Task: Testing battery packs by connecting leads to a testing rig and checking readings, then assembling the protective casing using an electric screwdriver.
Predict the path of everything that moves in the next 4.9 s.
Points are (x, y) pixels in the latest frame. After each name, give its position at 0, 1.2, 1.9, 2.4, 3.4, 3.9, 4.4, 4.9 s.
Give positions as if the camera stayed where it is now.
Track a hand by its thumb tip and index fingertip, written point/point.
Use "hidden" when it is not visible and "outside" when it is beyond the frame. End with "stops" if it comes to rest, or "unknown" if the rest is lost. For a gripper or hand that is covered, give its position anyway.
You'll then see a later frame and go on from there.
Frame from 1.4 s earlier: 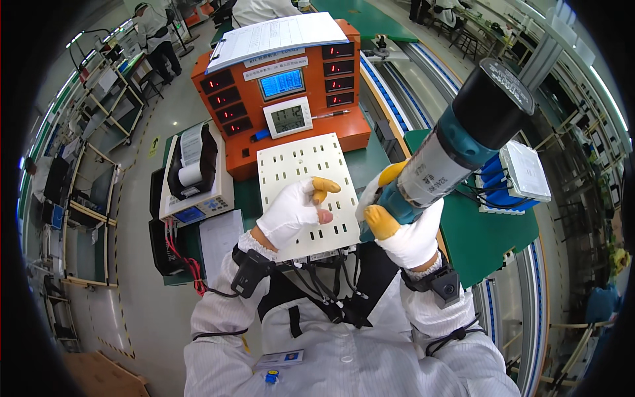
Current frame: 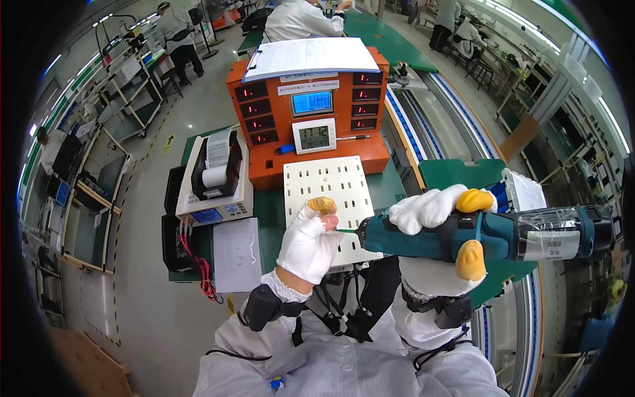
teal electric screwdriver: (486, 235) (482, 206) (421, 162) (356, 180) hidden hidden hidden (529, 296)
left hand: (329, 221)/(328, 204) (303, 223)/(307, 212) (298, 249)/(297, 227) (285, 275)/(298, 257) (226, 333)/(213, 319) (221, 337)/(208, 323) (215, 327)/(206, 310) (190, 232)/(192, 230)
right hand: (501, 220)/(440, 217) (414, 225)/(422, 187) (352, 212)/(384, 164) (288, 234)/(309, 195) unknown

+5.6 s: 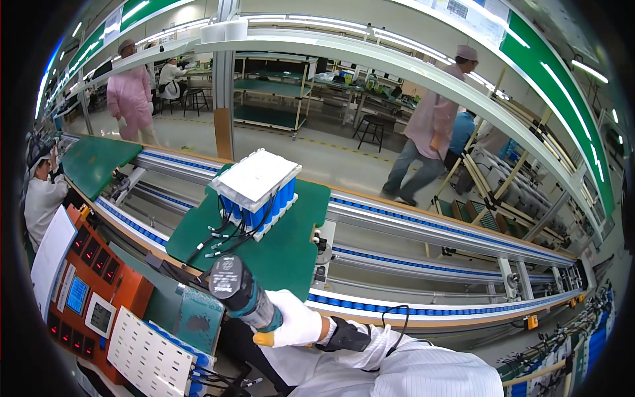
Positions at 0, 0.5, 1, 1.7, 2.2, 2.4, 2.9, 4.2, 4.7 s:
teal electric screwdriver: (246, 300) (224, 278) (124, 335) (123, 299) (98, 251) (85, 252) (91, 259) (79, 358) (81, 363)
right hand: (254, 339)/(245, 314) (213, 344)/(205, 323) (135, 345)/(121, 337) (130, 287)/(116, 316) (95, 293)/(93, 274) (91, 299)/(88, 279) (93, 285)/(90, 269) unknown

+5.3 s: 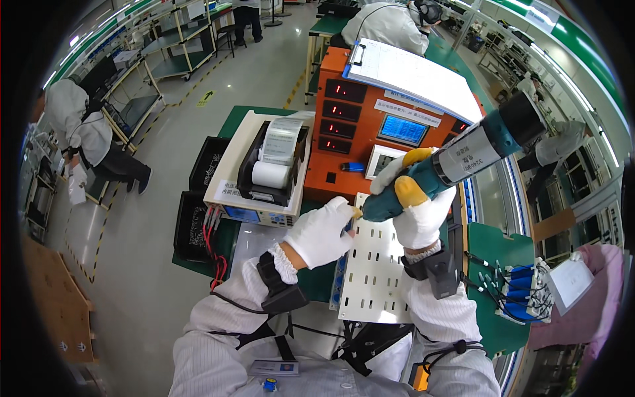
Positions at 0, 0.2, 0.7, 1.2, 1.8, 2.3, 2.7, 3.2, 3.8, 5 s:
teal electric screwdriver: (454, 162) (440, 149) (439, 162) (438, 152) (553, 244) (566, 270) (557, 252) (554, 250) (554, 250) (503, 154)
left hand: (351, 232)/(346, 215) (295, 207)/(295, 188) (221, 181)/(221, 178) (207, 164)/(206, 158) (385, 207)/(389, 205) (428, 227)/(428, 225) (432, 221)/(434, 223) (424, 218)/(427, 214) (423, 216)/(427, 211) (361, 189)/(362, 180)
right hand: (395, 185)/(408, 154) (382, 178)/(390, 156) (396, 176)/(401, 156) (392, 174)/(398, 153) (568, 274)/(555, 206) (574, 293)/(554, 248) (562, 273)/(543, 228) (560, 274)/(541, 229) (558, 274)/(541, 228) (472, 168)/(475, 154)

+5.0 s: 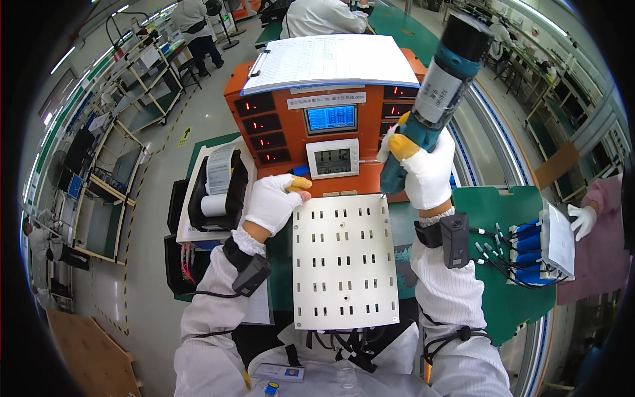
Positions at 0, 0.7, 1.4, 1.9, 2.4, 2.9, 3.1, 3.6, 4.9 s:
teal electric screwdriver: (432, 107) (424, 108) (425, 108) (424, 105) (426, 108) (428, 108) (426, 108) (427, 102) (308, 101)
left hand: (303, 195)/(303, 184) (303, 196)/(297, 191) (298, 193)/(294, 185) (296, 200)/(293, 190) (293, 200)/(293, 191) (294, 196)/(297, 192) (291, 203)/(294, 200) (313, 234)/(303, 208) unknown
right hand: (389, 140)/(397, 120) (384, 139)/(392, 121) (388, 136)/(397, 123) (382, 141)/(393, 115) (390, 139)/(398, 124) (391, 138)/(398, 125) (389, 139)/(398, 125) (394, 130)/(397, 113) (269, 146)/(283, 122)

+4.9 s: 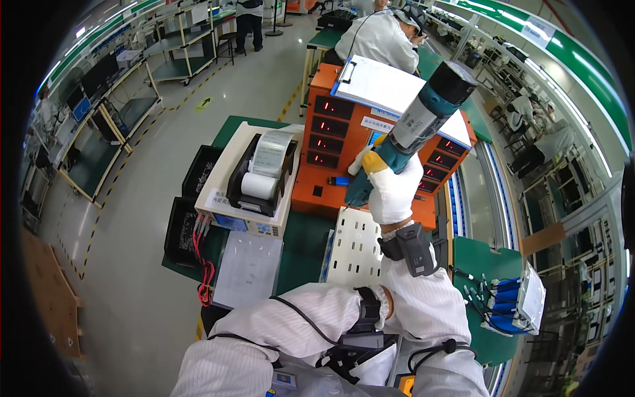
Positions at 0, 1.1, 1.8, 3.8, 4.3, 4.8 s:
teal electric screwdriver: (409, 134) (367, 132) (319, 121) hidden hidden hidden
right hand: (362, 155)/(376, 140) (338, 159)/(353, 143) (314, 197)/(326, 165) unknown

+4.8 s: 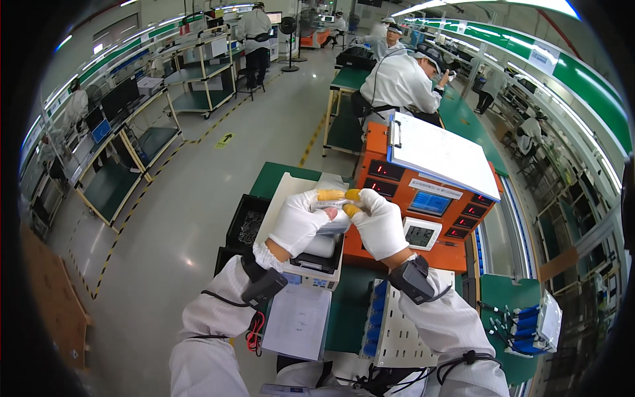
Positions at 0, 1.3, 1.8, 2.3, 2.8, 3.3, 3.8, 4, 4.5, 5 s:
battery pack with white slotted cover: (402, 326) (402, 326) (402, 326) (402, 326) (402, 326) (402, 326) (402, 326) (402, 326) (419, 319) (415, 315)
printed label sticker: (334, 198) (346, 282) (451, 294) (425, 313) (417, 311) (415, 311) (413, 316) (423, 317) stops
strip of printed labels: (332, 213) (325, 197) (329, 212) stops
left hand: (335, 213)/(338, 191) (318, 166)/(314, 163) (394, 285)/(392, 274) (405, 314)/(397, 315) (400, 314)/(390, 313) (399, 314)/(389, 315) (377, 320)/(368, 300) (364, 334)/(352, 311) (369, 357)/(364, 366) (365, 356)/(371, 364)
right hand: (347, 209)/(348, 198) (369, 281)/(379, 287) (453, 287)/(456, 281) (431, 304)/(431, 295) (423, 300)/(423, 292) (424, 299)/(421, 292) (426, 298)/(430, 287) (429, 293)/(437, 277) (389, 302)/(394, 268) (424, 256)/(428, 272)

